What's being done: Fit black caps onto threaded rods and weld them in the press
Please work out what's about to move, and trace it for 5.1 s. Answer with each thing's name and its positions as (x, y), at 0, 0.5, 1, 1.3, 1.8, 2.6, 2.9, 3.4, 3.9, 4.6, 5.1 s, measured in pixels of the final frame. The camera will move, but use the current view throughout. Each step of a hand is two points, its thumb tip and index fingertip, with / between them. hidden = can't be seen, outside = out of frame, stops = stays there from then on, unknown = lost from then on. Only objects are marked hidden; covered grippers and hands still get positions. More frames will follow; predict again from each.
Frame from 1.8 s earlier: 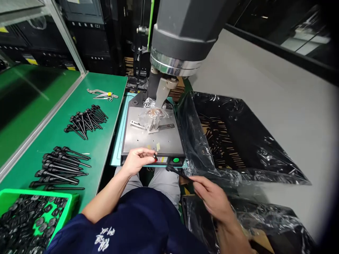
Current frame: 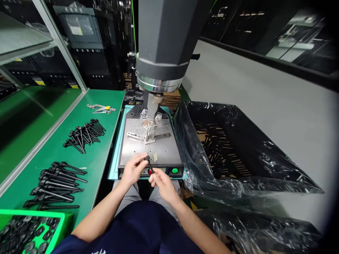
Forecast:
black threaded rod: (150, 166) (157, 141) (150, 128) stops
black round cap: (147, 159) (157, 134) (152, 122) stops
left hand: (147, 161)/(149, 156) (158, 148)/(146, 131) (154, 139)/(145, 124) (152, 139)/(144, 124) (151, 141)/(144, 127) (127, 169)/(120, 159) (126, 170)/(120, 159) (126, 170)/(120, 159) (131, 165)/(130, 156) (148, 137)/(142, 123) (147, 134)/(142, 123)
right hand: (154, 173)/(150, 171) (156, 137)/(157, 133) (151, 124)/(153, 121) (149, 123)/(151, 120) (151, 124)/(151, 120) (175, 167)/(181, 159) (176, 169)/(182, 160) (176, 170)/(182, 160) (177, 169)/(182, 160) (153, 138)/(151, 136) (150, 123)/(150, 121)

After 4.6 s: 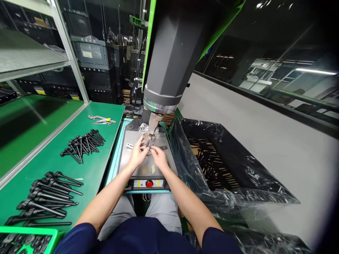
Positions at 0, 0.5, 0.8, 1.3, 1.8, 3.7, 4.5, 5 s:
black threaded rod: (148, 142) (149, 140) (152, 151) (147, 167) (84, 178) hidden hidden hidden
black round cap: (150, 135) (150, 135) (157, 148) (150, 164) (73, 171) hidden hidden hidden
black threaded rod: hidden hidden hidden hidden hidden hidden (217, 160) (168, 190)
left hand: (148, 148)/(143, 135) (147, 146)/(143, 135) (145, 150)/(144, 141) (147, 169)/(150, 168) (96, 184)/(94, 186) outside (109, 187)/(107, 180) (139, 168)/(140, 163)
right hand: (152, 150)/(150, 147) (150, 135)/(150, 134) (153, 150)/(154, 146) (145, 170)/(148, 163) (139, 172)/(140, 167) unknown

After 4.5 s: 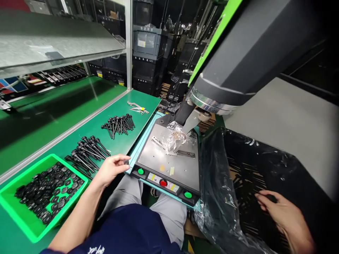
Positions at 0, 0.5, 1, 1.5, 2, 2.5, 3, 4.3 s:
black threaded rod: (270, 198) (185, 198) (162, 170) (162, 167) (160, 169) (164, 167) (182, 167) (179, 139)
black round cap: hidden (159, 159) (164, 166) (166, 164) (166, 165) (169, 165) (191, 157) hidden
left hand: (130, 166)/(129, 159) (161, 162)/(163, 158) (163, 166)/(166, 163) (167, 164)/(168, 161) (166, 166)/(168, 162) (169, 164)/(172, 161) (185, 155)/(179, 139) (180, 139)/(178, 128)
right hand: (250, 192)/(259, 193) (186, 188)/(187, 178) (162, 171)/(160, 176) (164, 169)/(163, 175) (164, 170)/(164, 176) (165, 169)/(165, 169) (190, 156)/(189, 154) (181, 132)/(180, 132)

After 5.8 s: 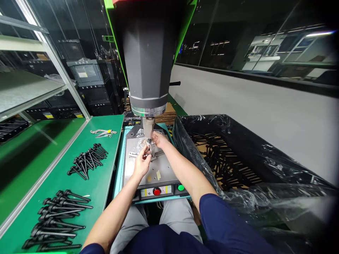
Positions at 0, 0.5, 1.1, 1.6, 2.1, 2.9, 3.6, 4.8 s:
black threaded rod: (149, 146) (149, 146) (149, 148) (149, 148) (149, 148) (149, 148) (149, 148) (151, 168)
black round cap: (149, 141) (149, 140) (150, 141) (150, 141) (150, 141) (150, 141) (150, 141) (152, 159)
left hand: (152, 154)/(148, 145) (155, 156)/(150, 146) (150, 163)/(150, 160) (131, 193)/(124, 181) (131, 192)/(124, 181) (143, 183)/(140, 171) (155, 160)/(147, 148) (153, 178)/(154, 175)

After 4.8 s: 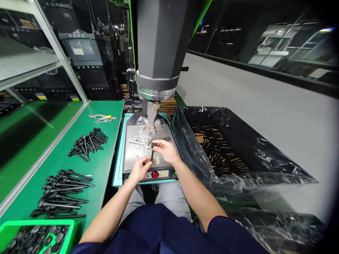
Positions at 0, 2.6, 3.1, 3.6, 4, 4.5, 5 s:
black threaded rod: hidden hidden hidden (148, 169) (142, 170) (141, 171) (142, 172)
left hand: (153, 163)/(154, 160) (60, 232)/(53, 240) unknown

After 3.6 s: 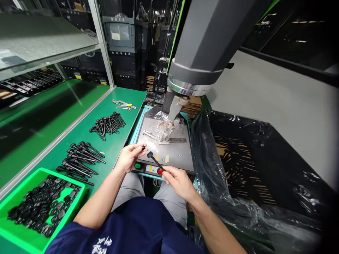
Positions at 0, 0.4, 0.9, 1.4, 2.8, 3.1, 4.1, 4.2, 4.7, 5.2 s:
black threaded rod: (157, 162) (150, 161) (150, 162) (151, 163) (171, 140) (169, 130) stops
black round cap: (144, 147) (145, 151) (146, 151) (147, 152) (176, 135) (171, 126) (169, 124) stops
left hand: (143, 147)/(143, 146) (143, 150)/(143, 148) (144, 151)/(144, 148) (146, 154)/(146, 150) (166, 145)/(170, 139) (164, 138)/(171, 127) (164, 136)/(170, 127) (164, 139)/(171, 130) (160, 145)/(168, 142) (159, 146)/(164, 146)
right hand: (164, 171)/(160, 172) (156, 170)/(154, 176) (153, 172)/(151, 177) (154, 172)/(153, 179) (174, 136)/(176, 134) (170, 128)/(171, 126) (172, 121)/(173, 121) (178, 119)/(176, 121) (176, 123)/(180, 124) (178, 122)/(178, 124)

